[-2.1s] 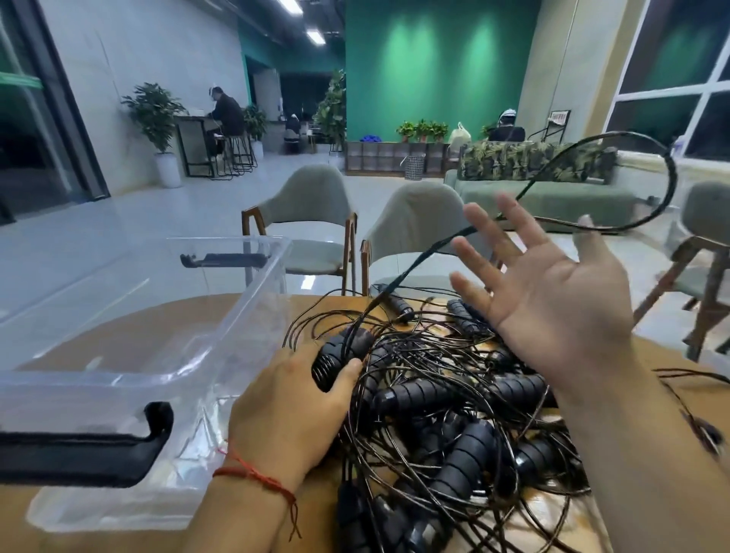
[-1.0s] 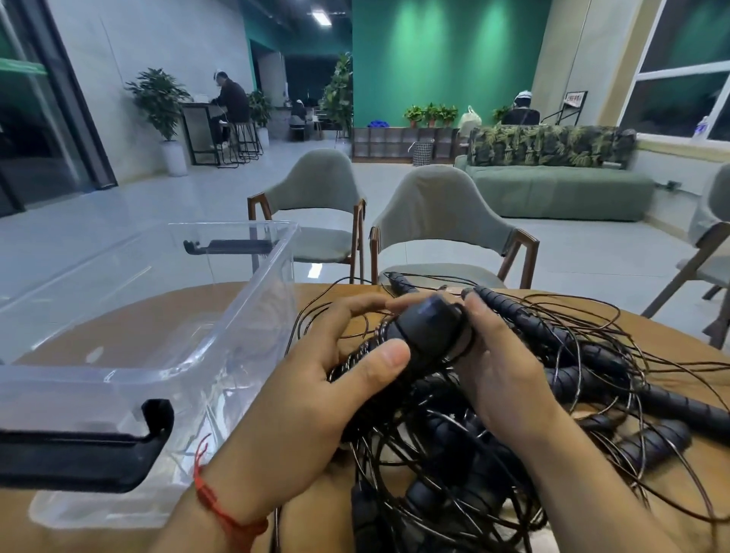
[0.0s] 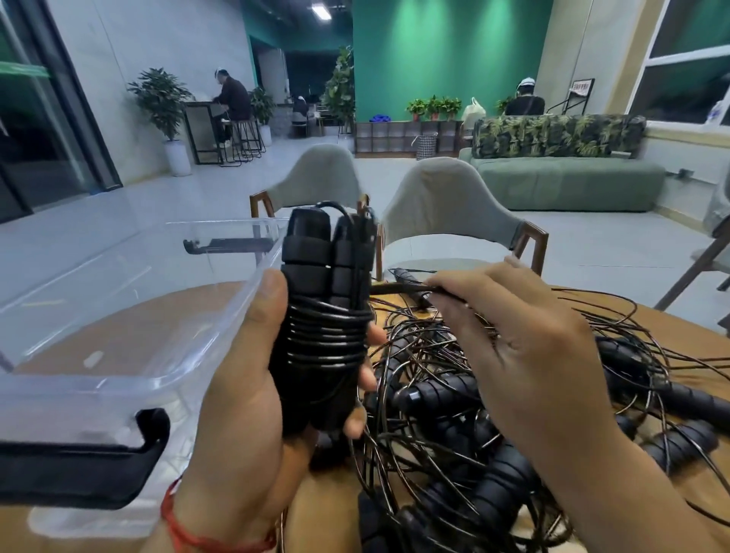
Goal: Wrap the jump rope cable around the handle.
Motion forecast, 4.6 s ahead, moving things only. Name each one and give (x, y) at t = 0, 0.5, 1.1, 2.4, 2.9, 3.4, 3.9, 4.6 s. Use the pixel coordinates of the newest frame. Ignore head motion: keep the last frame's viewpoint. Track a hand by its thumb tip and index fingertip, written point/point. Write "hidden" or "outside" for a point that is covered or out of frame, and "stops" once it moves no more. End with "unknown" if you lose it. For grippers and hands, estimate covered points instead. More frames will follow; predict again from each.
black jump rope with foam handles: (325, 325) (320, 324) (321, 330) (381, 391) (389, 391) (356, 355) (341, 355) (385, 328)
left hand: (283, 277)/(373, 302) (350, 339)/(366, 338) (354, 343)/(325, 288) (438, 420)/(406, 328) (424, 435)/(399, 314) (335, 303)/(367, 317) (318, 305)/(343, 319) (413, 363)/(378, 267)
right hand: (450, 296)/(440, 280) (414, 318)/(406, 314) (388, 359)/(401, 370) (409, 356)/(410, 326) (472, 324)/(416, 345) (406, 344)/(401, 348) (402, 345)/(400, 348) (418, 308)/(404, 335)

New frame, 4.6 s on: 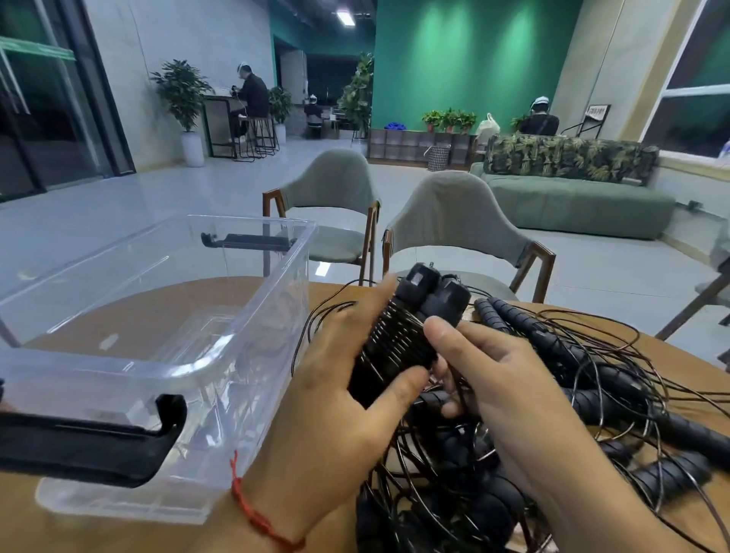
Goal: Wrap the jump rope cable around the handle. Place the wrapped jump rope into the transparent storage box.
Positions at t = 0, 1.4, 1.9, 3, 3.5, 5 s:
black jump rope with foam handles: (399, 336) (344, 328) (388, 309) (217, 301) (227, 319) (231, 318)
left hand: (424, 373)/(398, 277) (358, 320)/(349, 299) (371, 341)/(377, 257) (72, 346)/(77, 367) (59, 341)/(66, 372) (69, 336)/(78, 371)
right hand: (433, 319)/(416, 345) (373, 382)/(377, 310) (390, 347)/(417, 272) (232, 310)/(229, 290) (238, 333)/(236, 306) (237, 341)/(237, 306)

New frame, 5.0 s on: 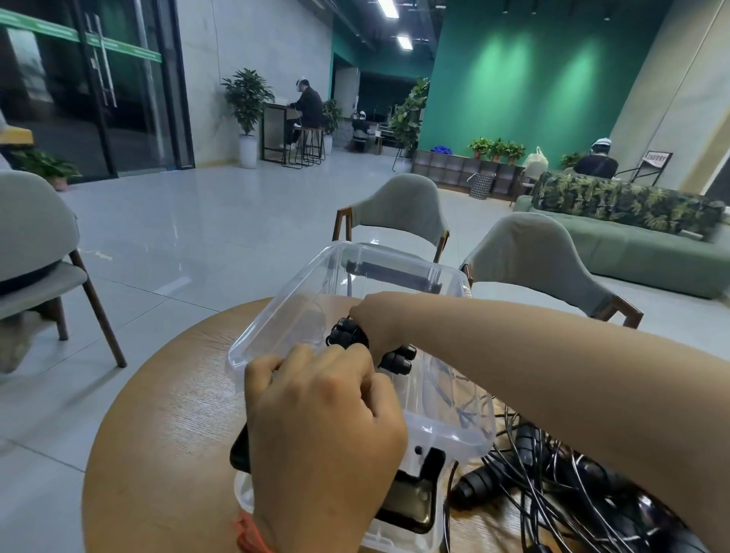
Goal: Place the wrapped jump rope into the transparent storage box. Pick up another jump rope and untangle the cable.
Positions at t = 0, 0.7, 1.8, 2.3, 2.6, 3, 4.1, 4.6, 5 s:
left hand: (356, 374)/(361, 405) (347, 367)/(355, 404) (344, 364)/(360, 384) (563, 421)/(574, 425) (625, 469)/(647, 465) (607, 466)/(616, 414) outside/(622, 486) outside outside
right hand: (368, 366)/(363, 331) (363, 361)/(358, 326) (351, 288)/(370, 275) (513, 317)/(535, 311) (671, 379)/(679, 393) (661, 463)/(634, 430) outside outside unknown

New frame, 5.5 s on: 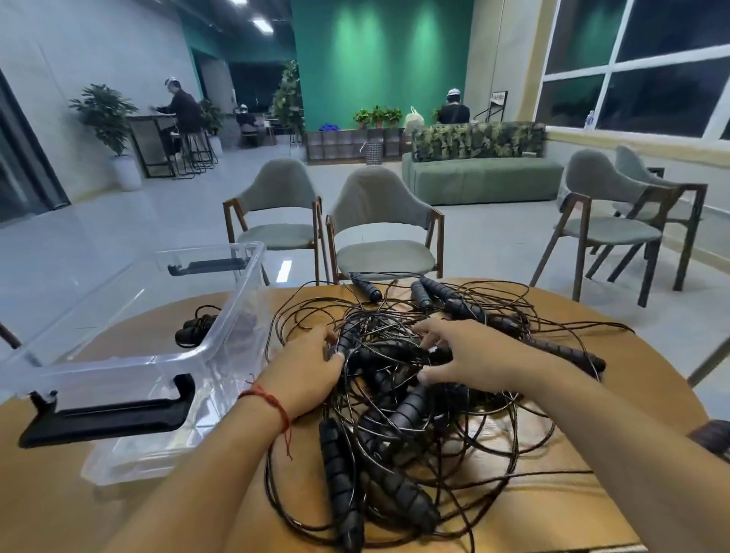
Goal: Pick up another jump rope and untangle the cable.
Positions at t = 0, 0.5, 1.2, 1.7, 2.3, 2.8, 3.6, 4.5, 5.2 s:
black jump rope with foam handles: hidden (352, 302) (386, 321) (390, 332) (424, 279) (396, 261) (372, 269) (324, 263) (313, 262)
left hand: (342, 349)/(340, 334) (311, 192)/(316, 176) (332, 319)/(329, 311) (347, 346)/(367, 338) (417, 202)/(386, 222) (316, 103)/(326, 138) (360, 169)/(374, 180) (271, 40)/(291, 73) (256, 25)/(283, 52)
right hand: (415, 374)/(407, 323) (431, 248)/(426, 248) (444, 266)/(435, 265) (431, 348)/(435, 353) (426, 198)/(415, 197) (434, 204)/(441, 227) (379, 200)/(373, 146) (387, 318)/(349, 311) (262, 290)/(279, 257)

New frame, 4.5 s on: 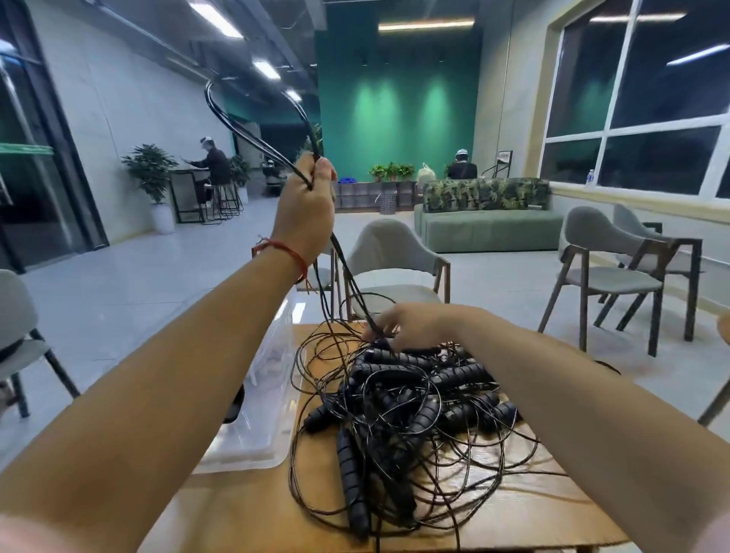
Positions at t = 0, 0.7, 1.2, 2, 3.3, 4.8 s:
black jump rope with foam handles: (348, 302) (340, 302) (377, 306) (367, 347) (324, 327) (362, 305)
left hand: (322, 163)/(333, 180) (314, 154)/(328, 168) (373, 217)/(376, 226) (373, 266)/(381, 287) (328, 294)/(331, 294) (368, 291)/(369, 274)
right hand: (394, 348)/(364, 342) (303, 321)/(313, 298) (353, 167)/(350, 194) (412, 139)/(406, 162) (417, 199)/(417, 212) (373, 289)/(362, 299)

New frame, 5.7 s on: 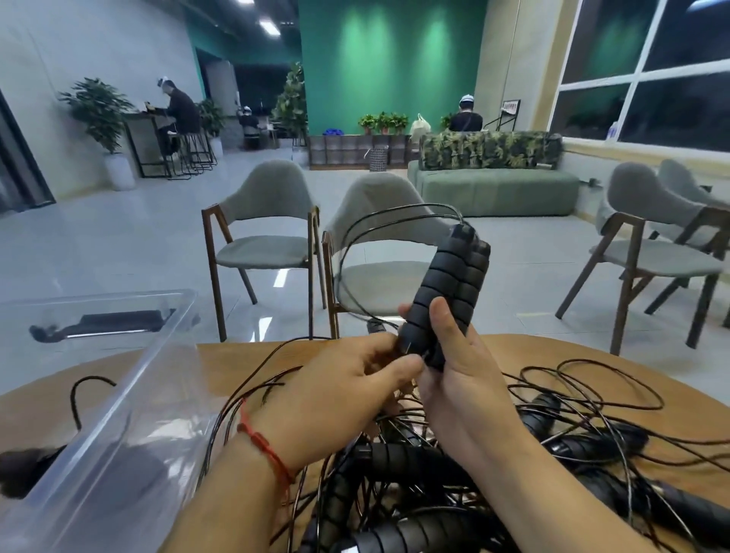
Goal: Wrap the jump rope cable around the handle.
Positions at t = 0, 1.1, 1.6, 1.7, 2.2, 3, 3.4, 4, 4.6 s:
black jump rope with foam handles: (447, 296) (444, 295) (434, 302) (430, 304) (390, 317) (394, 365) (390, 356) (389, 358) (355, 313)
left hand: (417, 359)/(422, 372) (435, 371)/(438, 375) (421, 345)/(433, 338) (406, 318)/(431, 330) (372, 349)/(381, 331) (390, 386)/(392, 335) (382, 378)/(386, 327) (392, 384)/(389, 320) (389, 353)/(381, 331)
right hand: (439, 305)/(413, 301) (424, 316)/(413, 294) (405, 322)/(393, 300) (402, 317)/(392, 289) (433, 318)/(470, 241) (397, 395)/(395, 335) (391, 411)/(401, 323) (387, 420)/(405, 327) (443, 297)/(427, 307)

